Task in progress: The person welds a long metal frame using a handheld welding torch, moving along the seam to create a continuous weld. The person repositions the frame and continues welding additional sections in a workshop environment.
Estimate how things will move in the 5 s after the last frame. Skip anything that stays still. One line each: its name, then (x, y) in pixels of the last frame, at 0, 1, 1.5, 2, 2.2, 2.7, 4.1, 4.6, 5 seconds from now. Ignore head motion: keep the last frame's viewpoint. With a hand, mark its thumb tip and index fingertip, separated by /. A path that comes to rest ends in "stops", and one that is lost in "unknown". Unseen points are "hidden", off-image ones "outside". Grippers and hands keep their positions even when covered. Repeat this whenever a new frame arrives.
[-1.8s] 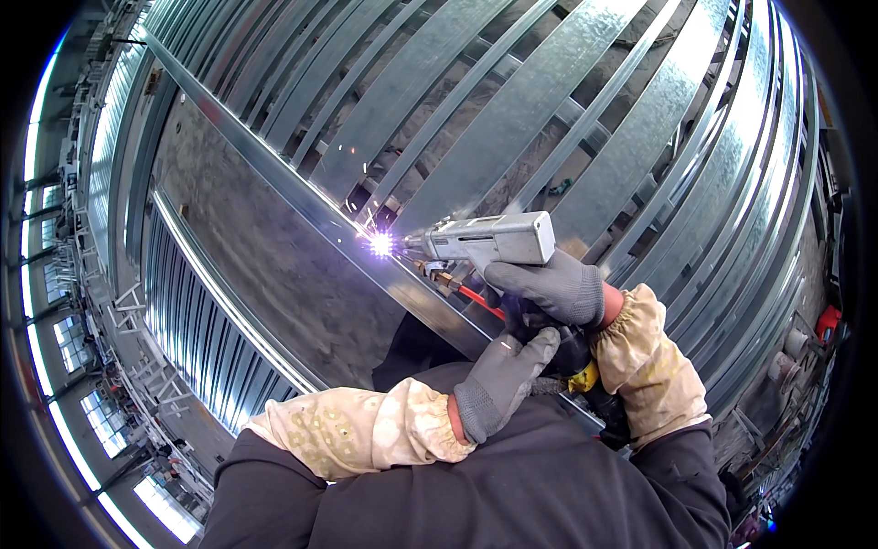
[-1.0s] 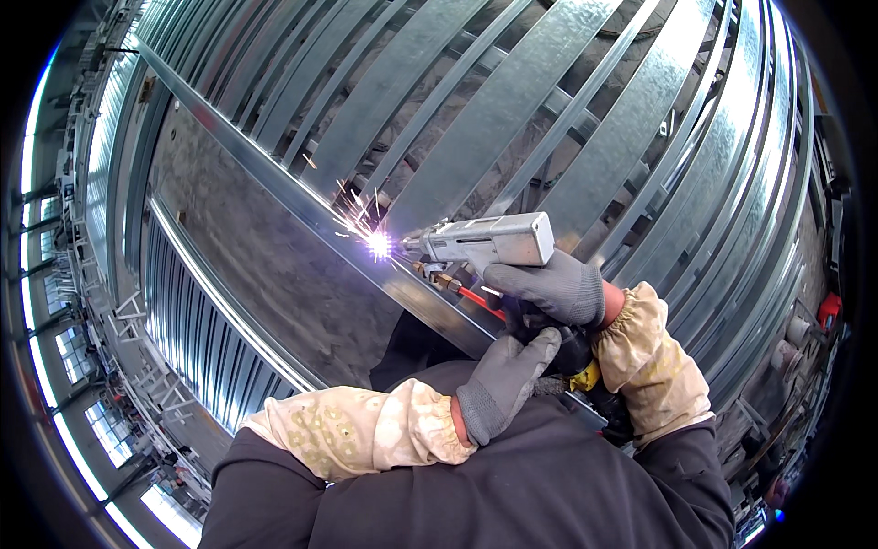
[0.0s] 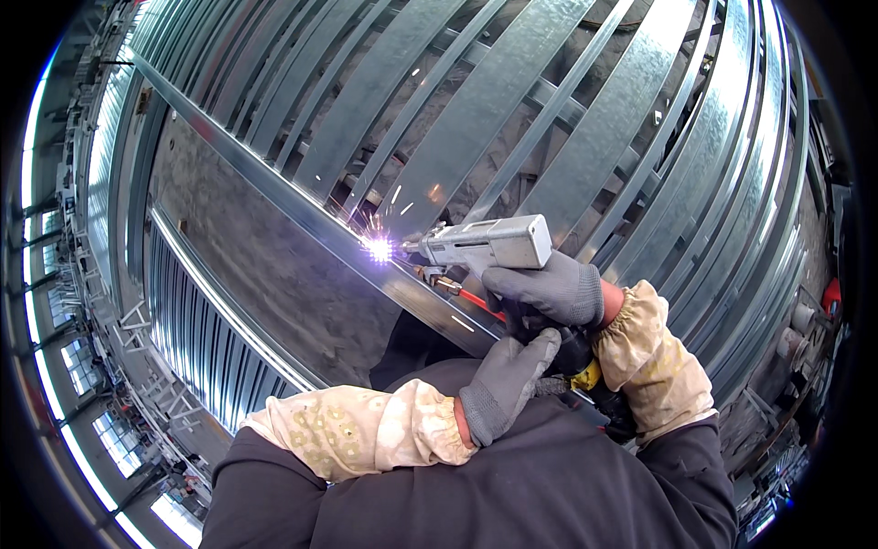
silver welding torch with black cable: (487, 250) (498, 263) (505, 268) (509, 276) (509, 278) (531, 298) outside outside outside
left hand: (549, 330)/(565, 340) (557, 346)/(573, 356) (573, 379)/(577, 360) (572, 369)/(581, 369) (571, 371)/(580, 371) (576, 397)/(579, 395) (530, 516)/(536, 499) (586, 543)/(594, 526) (632, 539)/(645, 523)
right hand: (486, 278)/(474, 271) (499, 292)/(489, 290) (507, 295)/(494, 291) (511, 306)/(498, 302) (510, 310)/(494, 297) (519, 341)/(513, 309) outside/(641, 546) outside outside/(717, 543)

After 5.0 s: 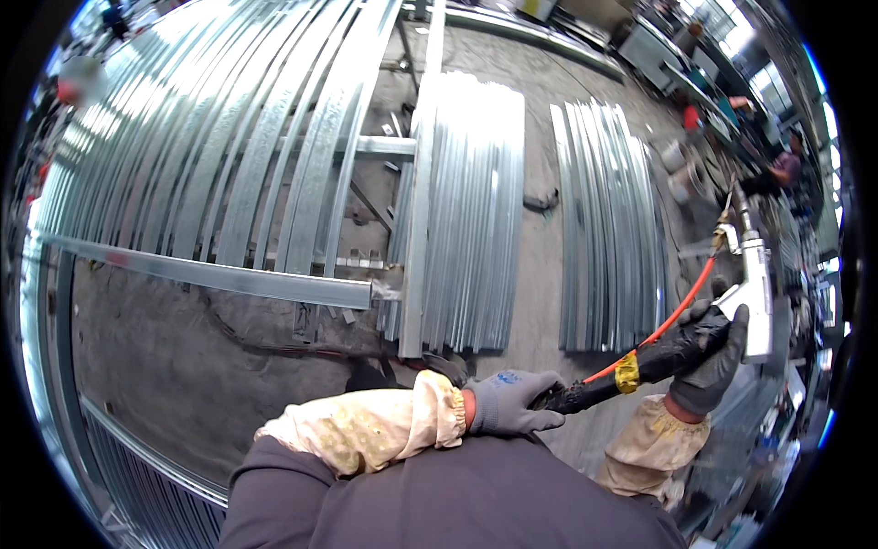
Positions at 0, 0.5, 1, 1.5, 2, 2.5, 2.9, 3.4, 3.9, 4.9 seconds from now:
silver welding torch with black cable: (750, 299) (652, 245) (639, 50) hidden (177, 137) (174, 187) (171, 195) stops
left hand: (557, 422)/(559, 392) (555, 395)/(530, 370) (511, 389)/(483, 351) (383, 210)/(298, 159) (332, 181)/(297, 185) (307, 202)/(303, 208) (298, 212)/(293, 213) (288, 206)/(283, 212) stops
right hand: (744, 309)/(719, 280) (647, 239)/(622, 238) (642, 68)/(574, 65) unknown

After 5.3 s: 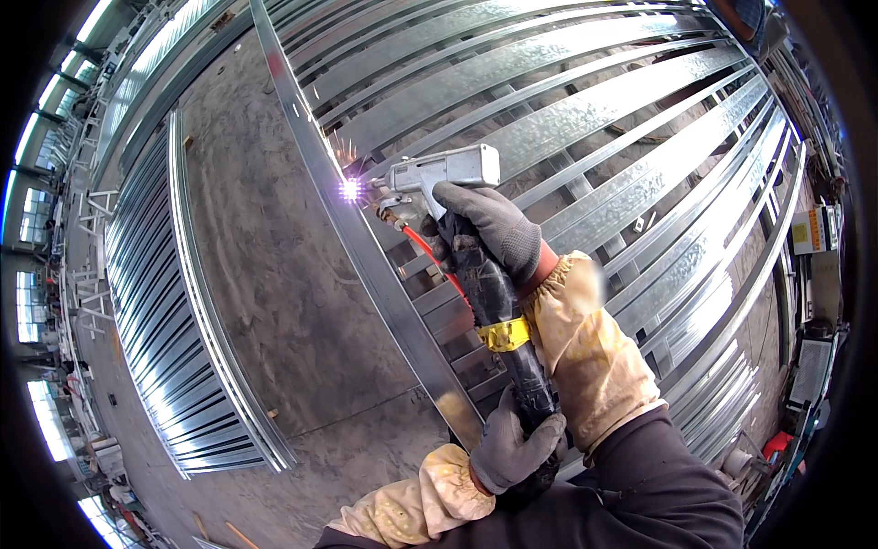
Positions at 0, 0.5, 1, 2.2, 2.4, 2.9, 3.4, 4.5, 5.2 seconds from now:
silver welding torch with black cable: (436, 177) (440, 181) (441, 182) (456, 203) (455, 202) (456, 206) (459, 208) (462, 218) (463, 223)
left hand: (558, 417)/(549, 394) (560, 423)/(551, 398) (559, 427)/(553, 401) (571, 439)/(563, 422) (571, 439)/(564, 419) (571, 440)/(564, 419) (573, 440)/(564, 423) (570, 443)/(561, 423) (565, 444)/(560, 426)
right hand: (440, 187)/(425, 203) (444, 188)/(428, 211) (443, 193)/(429, 208) (461, 214)/(444, 229) (460, 212)/(444, 229) (462, 214)/(446, 232) (462, 218)/(447, 232) (462, 224)/(449, 237) (465, 228)/(450, 240)

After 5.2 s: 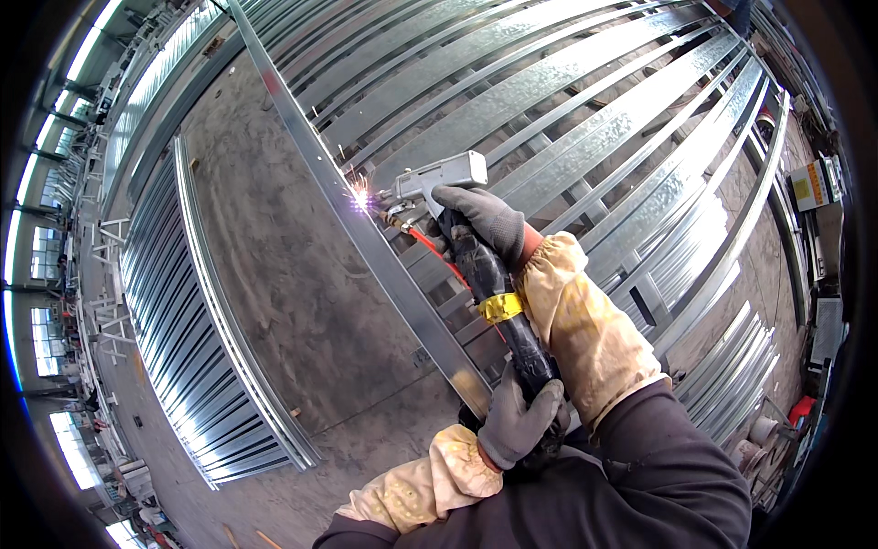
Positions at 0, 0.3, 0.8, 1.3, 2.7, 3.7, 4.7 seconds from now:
silver welding torch with black cable: (434, 184) (433, 186) (435, 187) (436, 189) (466, 212) (459, 209) (459, 214)
left hand: (556, 384)/(548, 366) (557, 386)/(550, 369) (551, 388)/(554, 372) (555, 389)/(551, 379) (579, 420)/(572, 405) stops
right hand: (437, 189)/(430, 205) (437, 192)/(430, 205) (439, 192)/(434, 210) (439, 195)/(434, 211) (474, 219)/(461, 234) (466, 217)/(458, 237) (467, 220)/(458, 243)

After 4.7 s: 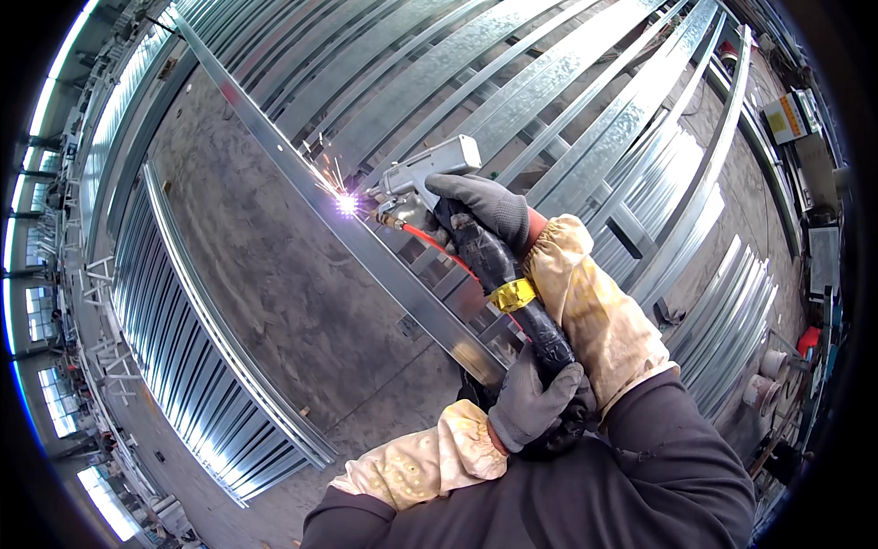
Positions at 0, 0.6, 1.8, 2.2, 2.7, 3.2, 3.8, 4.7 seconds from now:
silver welding torch with black cable: (423, 173) (426, 175) hidden hidden (756, 494) hidden hidden (797, 432)
left hand: (577, 370)/(565, 353) (579, 373)/(568, 360) (525, 460)/(549, 392) (523, 444)/(536, 389) (466, 433)/(457, 412) (400, 514)/(377, 489) (471, 369)/(457, 338) (450, 465)/(449, 438)

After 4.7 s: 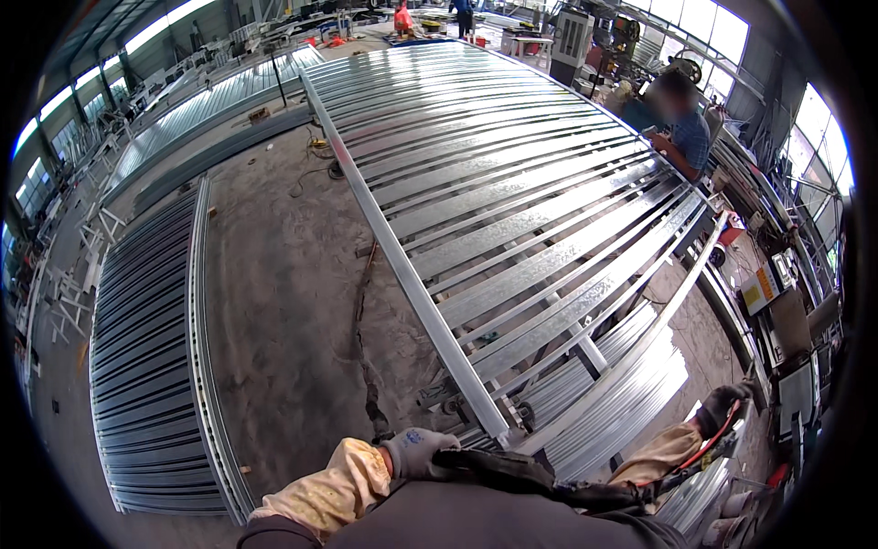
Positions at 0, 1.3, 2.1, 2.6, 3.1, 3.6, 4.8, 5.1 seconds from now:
silver welding torch with black cable: (734, 419) (619, 269) (495, 311) (483, 312) (484, 326) (494, 310) (528, 300) (520, 290)
left hand: (455, 474)/(457, 454) (532, 342)/(542, 332) (448, 313)/(457, 314) (435, 319)/(444, 318) (438, 331)/(448, 333) (450, 322)/(458, 320) (432, 419)/(437, 416) (475, 458)/(478, 446)
right hand: (738, 365)/(730, 359) (603, 309)/(587, 298) (560, 358)/(590, 315) (533, 422)/(533, 370) (504, 386)/(487, 379) (556, 310)/(520, 320) (548, 303)/(524, 314) (540, 293)/(520, 303)

